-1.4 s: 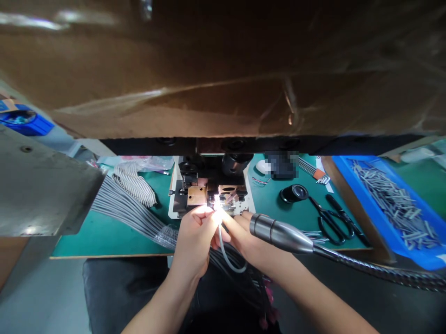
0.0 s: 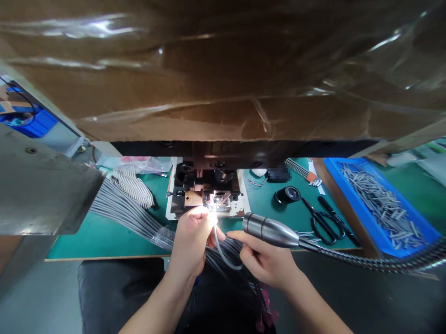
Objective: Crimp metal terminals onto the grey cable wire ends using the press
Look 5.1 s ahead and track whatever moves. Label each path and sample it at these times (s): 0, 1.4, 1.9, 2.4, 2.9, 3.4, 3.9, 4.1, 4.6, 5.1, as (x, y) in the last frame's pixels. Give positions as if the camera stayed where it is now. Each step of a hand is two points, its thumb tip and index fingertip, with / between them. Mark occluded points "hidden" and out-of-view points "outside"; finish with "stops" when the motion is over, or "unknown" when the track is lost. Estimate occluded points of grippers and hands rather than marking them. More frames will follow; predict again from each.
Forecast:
grey cable: (223, 257) hidden hidden hidden (257, 287) hidden hidden hidden hidden hidden
small pink connector: hidden hidden hidden (159, 195) (192, 243) (210, 207) (212, 203) stops
left hand: (215, 217)/(219, 228) (169, 160)/(164, 154) (168, 162)/(163, 157) (159, 197)/(157, 198) (188, 254)/(184, 256) (194, 244)/(197, 249) (195, 245)/(197, 252) (195, 245)/(198, 251) (194, 244)/(198, 249) (248, 241)/(249, 235)

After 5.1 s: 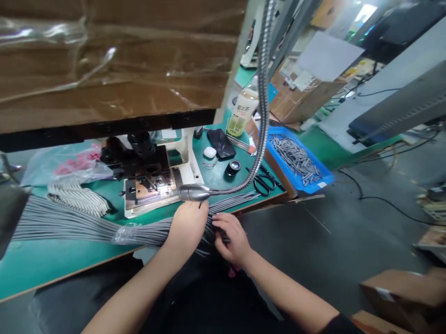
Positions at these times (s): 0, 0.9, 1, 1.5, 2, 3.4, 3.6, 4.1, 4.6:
grey cable: hidden (234, 210) (234, 212) (185, 229) (165, 218) (170, 219) stops
left hand: (204, 210)/(206, 206) (218, 212)/(216, 215) (219, 216)/(217, 219) (184, 229)/(183, 229) (164, 211)/(160, 218) (166, 199)/(167, 210) stops
right hand: (220, 234)/(212, 223) (241, 212)/(236, 205) (248, 207)/(241, 204) (184, 231)/(190, 248) (164, 218)/(171, 235) unknown

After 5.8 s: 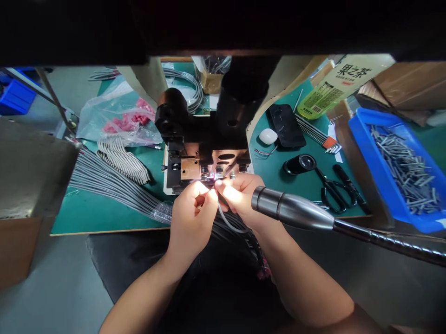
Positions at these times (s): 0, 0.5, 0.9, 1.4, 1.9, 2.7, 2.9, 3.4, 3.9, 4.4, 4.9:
left hand: (212, 192)/(212, 208) (214, 191)/(217, 204) (216, 189)/(218, 203) (216, 187)/(217, 202) (216, 190)/(216, 204) (217, 189)/(220, 207) (217, 188)/(222, 206) (218, 189)/(222, 202) (216, 190)/(222, 206) stops
right hand: (211, 182)/(232, 210) (211, 183)/(233, 211) (211, 186)/(232, 212) (212, 185)/(231, 212) (224, 187)/(223, 189) (221, 189)/(222, 194) (220, 188)/(223, 196) (221, 188)/(227, 197) (245, 214)/(231, 212) (244, 220)/(231, 218) (244, 220)/(233, 218)

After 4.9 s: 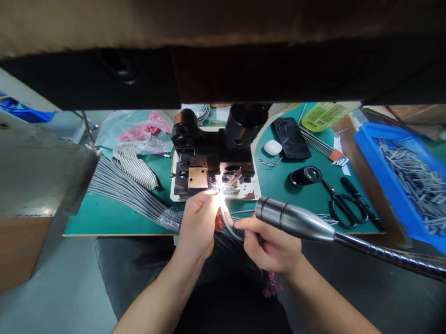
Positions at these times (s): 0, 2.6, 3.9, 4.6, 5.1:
grey cable: (229, 225) hidden (303, 233) stops
small pink connector: hidden (161, 137) (214, 221) (220, 190) (217, 190)
left hand: (220, 198)/(226, 215) (163, 144)/(161, 142) (209, 226)/(208, 226) (204, 209)/(210, 201) (206, 211)/(214, 200)

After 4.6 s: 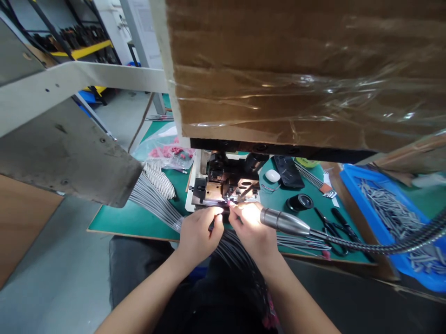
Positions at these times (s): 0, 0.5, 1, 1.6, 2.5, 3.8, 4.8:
grey cable: hidden hidden hidden hidden hidden (260, 248) (233, 228)
left hand: (218, 217)/(222, 212) (218, 219)/(226, 211) (219, 222)/(224, 217) (254, 239)/(254, 232) (261, 241)/(260, 236) (257, 245)/(256, 249) (228, 220)/(227, 224)
right hand: (232, 209)/(230, 211) (232, 202)/(244, 212) (233, 206)/(241, 211) (274, 271)/(272, 249) (237, 321)/(244, 265) (259, 254)/(257, 275) (227, 226)/(229, 244)

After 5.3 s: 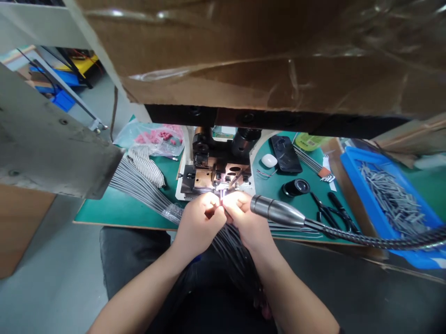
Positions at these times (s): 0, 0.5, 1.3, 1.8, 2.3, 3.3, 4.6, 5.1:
grey cable: (225, 213) (225, 233) (228, 232) (227, 230) (229, 230) (224, 229) stops
left hand: (219, 209)/(219, 218) (221, 200)/(219, 209) (219, 201)/(220, 212) (220, 201)/(220, 209) (221, 200)/(220, 211) (218, 198)/(219, 209) (221, 202)/(224, 210) (224, 199)/(225, 208)

